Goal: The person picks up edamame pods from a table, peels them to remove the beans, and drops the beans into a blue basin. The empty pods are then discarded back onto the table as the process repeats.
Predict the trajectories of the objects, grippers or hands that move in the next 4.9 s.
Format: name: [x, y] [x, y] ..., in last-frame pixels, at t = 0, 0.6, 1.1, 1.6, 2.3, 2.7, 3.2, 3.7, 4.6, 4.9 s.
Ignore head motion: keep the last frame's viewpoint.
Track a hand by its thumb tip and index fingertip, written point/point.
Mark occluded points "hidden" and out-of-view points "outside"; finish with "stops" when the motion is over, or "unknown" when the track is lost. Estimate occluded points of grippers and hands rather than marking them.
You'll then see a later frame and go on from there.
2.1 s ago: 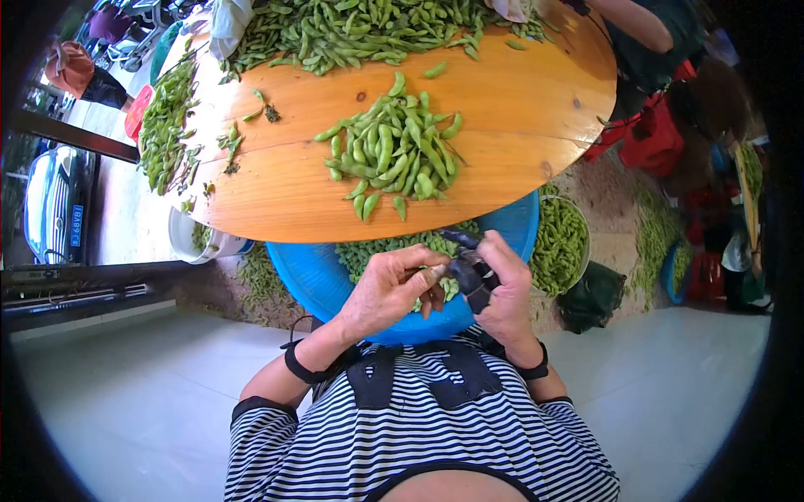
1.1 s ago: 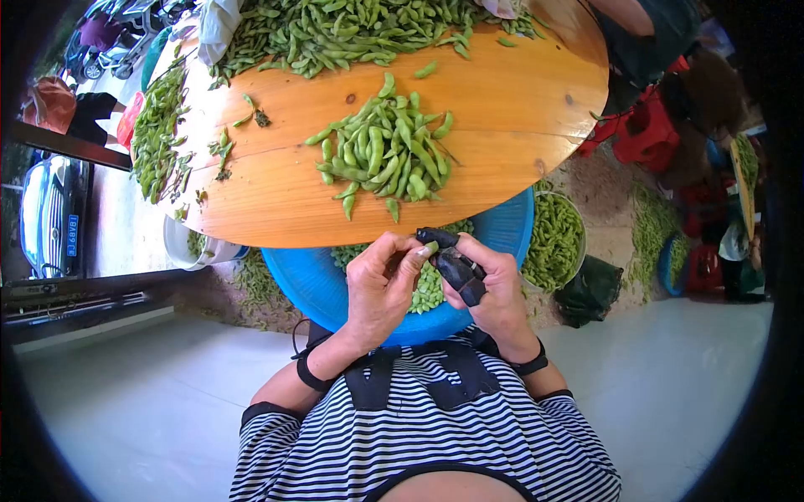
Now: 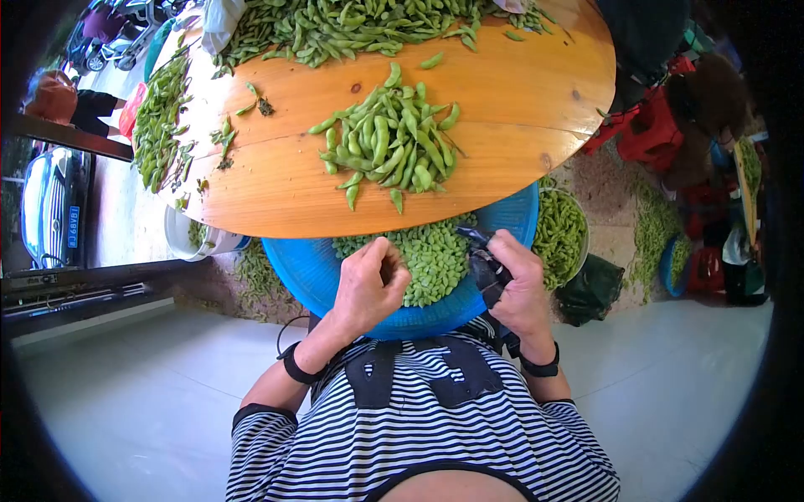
green edamame pod: [352, 196] [352, 196] [352, 196] [349, 197] [427, 251] [423, 256] [430, 260] hidden hidden hidden
green edamame pod: [353, 181] [353, 181] [353, 181] [353, 181] [353, 181] [353, 181] [353, 181] [353, 186] [433, 251] [435, 262]
left hand: [393, 258]/[393, 259] [418, 256]/[419, 261] [418, 257]/[418, 244] [343, 205]/[337, 190] [425, 250]/[418, 257] [420, 266]/[414, 266] [413, 262]/[418, 255] [346, 192]/[345, 179] [424, 254]/[420, 254] [428, 263]/[420, 263]
right hand: [473, 269]/[481, 250] [450, 261]/[461, 249] [472, 250]/[493, 249] [512, 255]/[510, 235] [450, 270]/[444, 254] [448, 276]/[445, 259] [461, 262]/[471, 250] [544, 250]/[549, 231] [449, 274]/[448, 254] [446, 286]/[440, 264]

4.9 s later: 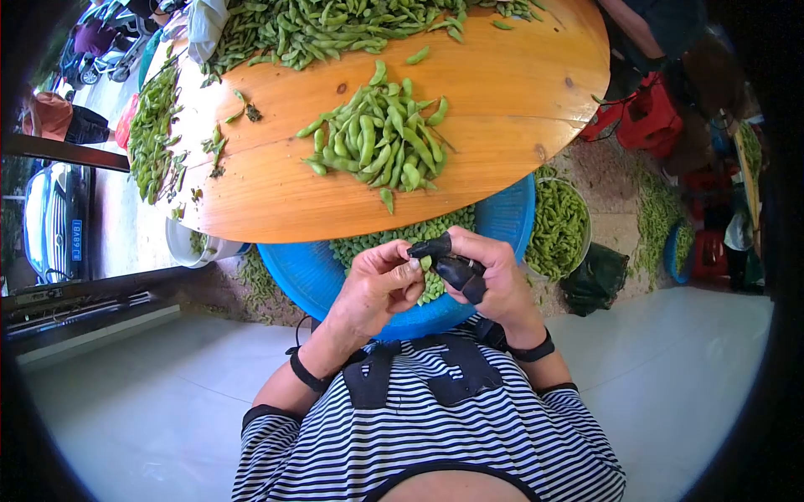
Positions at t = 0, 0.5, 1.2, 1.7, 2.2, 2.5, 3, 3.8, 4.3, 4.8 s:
green edamame pod: hidden hidden hidden hidden hidden hidden [336, 160] [433, 239] [428, 248] [419, 250]
left hand: [420, 262]/[412, 263] [388, 269]/[387, 264] [377, 201]/[373, 189] [261, 194]/[261, 184] [329, 140]/[341, 121] [274, 156]/[270, 115] [370, 134]/[374, 123] [422, 248]/[418, 238] [434, 259]/[426, 256] [417, 250]/[422, 255]
right hand: [440, 286]/[432, 264] [467, 264]/[461, 237] [598, 242]/[604, 207] [583, 238]/[587, 213] [567, 233]/[569, 214] [560, 226]/[563, 215] [543, 242]/[546, 215] [453, 266]/[452, 256] [443, 265]/[439, 242] [440, 272]/[437, 246]

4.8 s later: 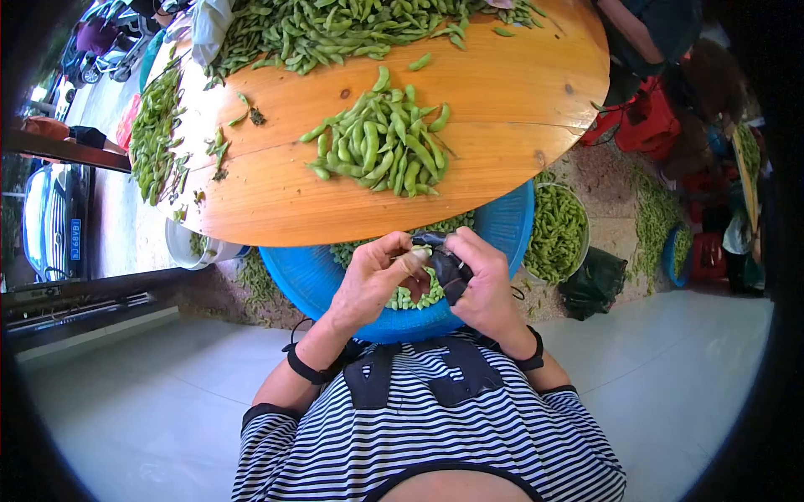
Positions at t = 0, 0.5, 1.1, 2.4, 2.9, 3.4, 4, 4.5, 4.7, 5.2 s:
green edamame pod: [319, 171] [319, 171] [317, 172] [429, 265] hidden hidden hidden hidden hidden hidden
green edamame pod: hidden hidden hidden [350, 173] [350, 173] [350, 173] [334, 176] [433, 238] [433, 239] [432, 261]
left hand: [419, 254]/[424, 259] [412, 267]/[424, 256] [303, 178]/[306, 159] [419, 260]/[423, 267] [390, 270]/[382, 272] [249, 221]/[239, 201] [322, 191]/[324, 175] [418, 248]/[411, 246] [417, 252]/[410, 244] [435, 267]/[429, 247]
right hand: [441, 276]/[439, 251] [438, 278]/[434, 257] [598, 246]/[600, 214] [453, 291]/[438, 268] [454, 273]/[454, 252] [480, 266]/[483, 251] [459, 276]/[460, 257] [444, 274]/[432, 258] [445, 271]/[436, 259] [449, 282]/[441, 274]

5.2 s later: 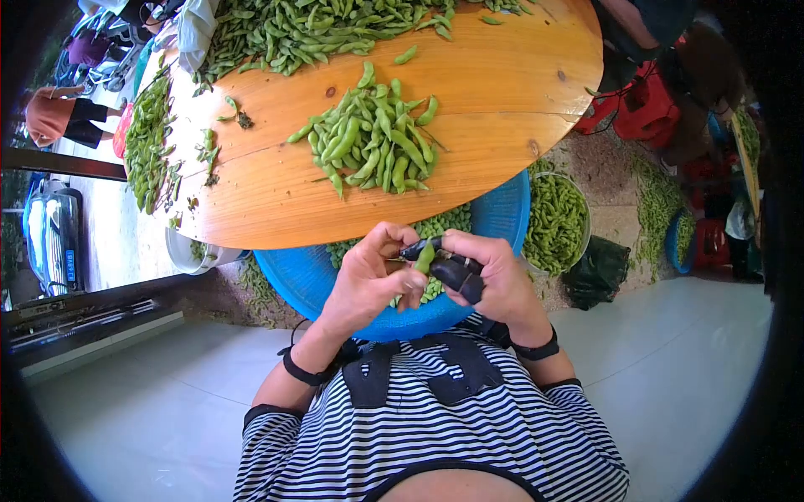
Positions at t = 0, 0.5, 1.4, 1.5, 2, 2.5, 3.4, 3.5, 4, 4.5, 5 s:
green edamame pod: [425, 259] [416, 252] [413, 251] [410, 250] [417, 256] [414, 260] hidden hidden hidden hidden hidden
long edamame pod: hidden hidden hidden hidden [399, 173] [399, 173] [392, 176] [391, 176] [387, 178] [429, 220] [440, 241]
left hand: [426, 265]/[420, 244] [410, 263]/[426, 250] [411, 253]/[428, 226] [408, 257]/[427, 230] [411, 259]/[425, 271] [417, 261]/[426, 266] [391, 183]/[385, 165] [383, 183]/[378, 172] [366, 188]/[375, 191] [411, 237]/[409, 239] [420, 254]/[423, 252]
right hand: [442, 280]/[434, 272] [442, 283]/[433, 257] [428, 278]/[430, 248] [426, 281]/[427, 248] [441, 275]/[438, 252] [436, 271]/[430, 254] [568, 233]/[568, 204] [557, 231]/[557, 203] [465, 252]/[455, 224] [448, 242]/[433, 231] [460, 264]/[448, 253]

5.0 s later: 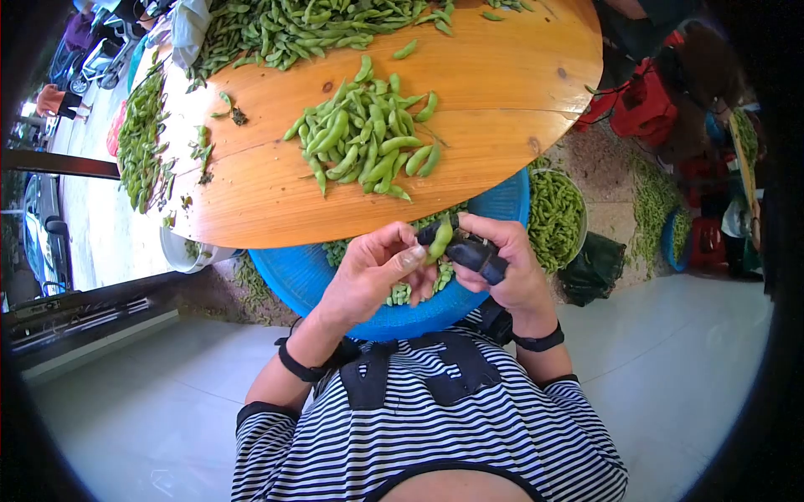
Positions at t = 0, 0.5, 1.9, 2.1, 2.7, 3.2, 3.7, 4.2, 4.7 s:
long edamame pod: [440, 240] [421, 239] [394, 241] [397, 238] [420, 220] [431, 213] hidden hidden hidden
dark green edamame pod: [430, 161] [430, 161] [430, 161] [430, 161] [430, 161] [430, 161] [430, 161] [468, 189] [450, 216]
left hand: [420, 254]/[423, 252] [410, 249]/[412, 244] [394, 248]/[409, 225] [397, 249]/[414, 226] [414, 228]/[435, 217] [414, 246]/[433, 228] [418, 189]/[420, 173] [455, 197]/[456, 191] [434, 229]/[430, 225]
right hand: [461, 264]/[449, 252] [453, 271]/[440, 243] [411, 273]/[417, 239] [417, 272]/[419, 235] [447, 241]/[435, 224] [451, 240]/[458, 213] [596, 247]/[591, 221] [500, 228]/[492, 210] [468, 251]/[459, 233]

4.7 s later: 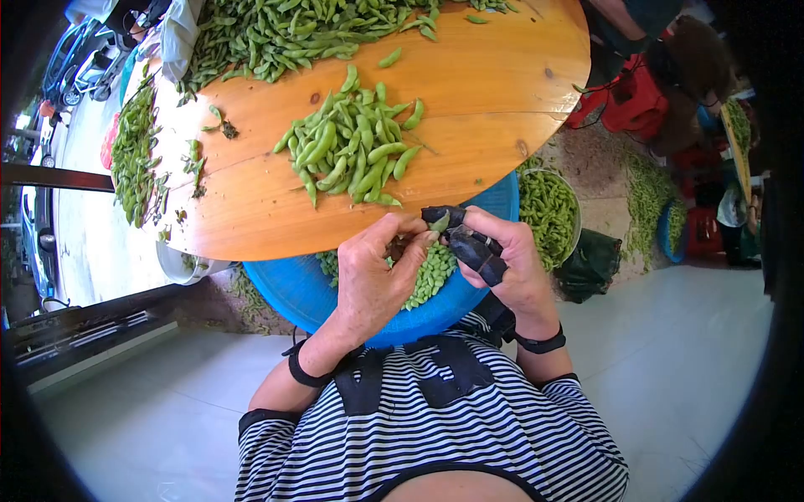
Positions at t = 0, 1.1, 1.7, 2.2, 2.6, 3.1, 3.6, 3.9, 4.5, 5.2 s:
dark green edamame pod: [440, 222] [421, 250] [411, 249] hidden hidden hidden hidden hidden hidden hidden
green edamame pod: [387, 200] [387, 200] [387, 200] [387, 199] [392, 184] [420, 229] [422, 250] [423, 259] [404, 255] [396, 255]
left hand: [424, 236]/[419, 233] [405, 245]/[419, 271] [400, 262]/[413, 259] [379, 231]/[386, 213] [377, 196]/[385, 176] [406, 239]/[412, 242] [406, 260]/[400, 263] [407, 266]/[416, 273] [397, 253]/[404, 270] [394, 262]/[419, 243]
right hand: [458, 257]/[449, 239] [444, 282]/[435, 268] [434, 274]/[428, 250] [563, 189]/[562, 166] [607, 204]/[610, 178] [439, 257]/[426, 240] [441, 268]/[430, 263] [443, 280]/[430, 271] [424, 284]/[419, 262] [419, 278]/[412, 251]

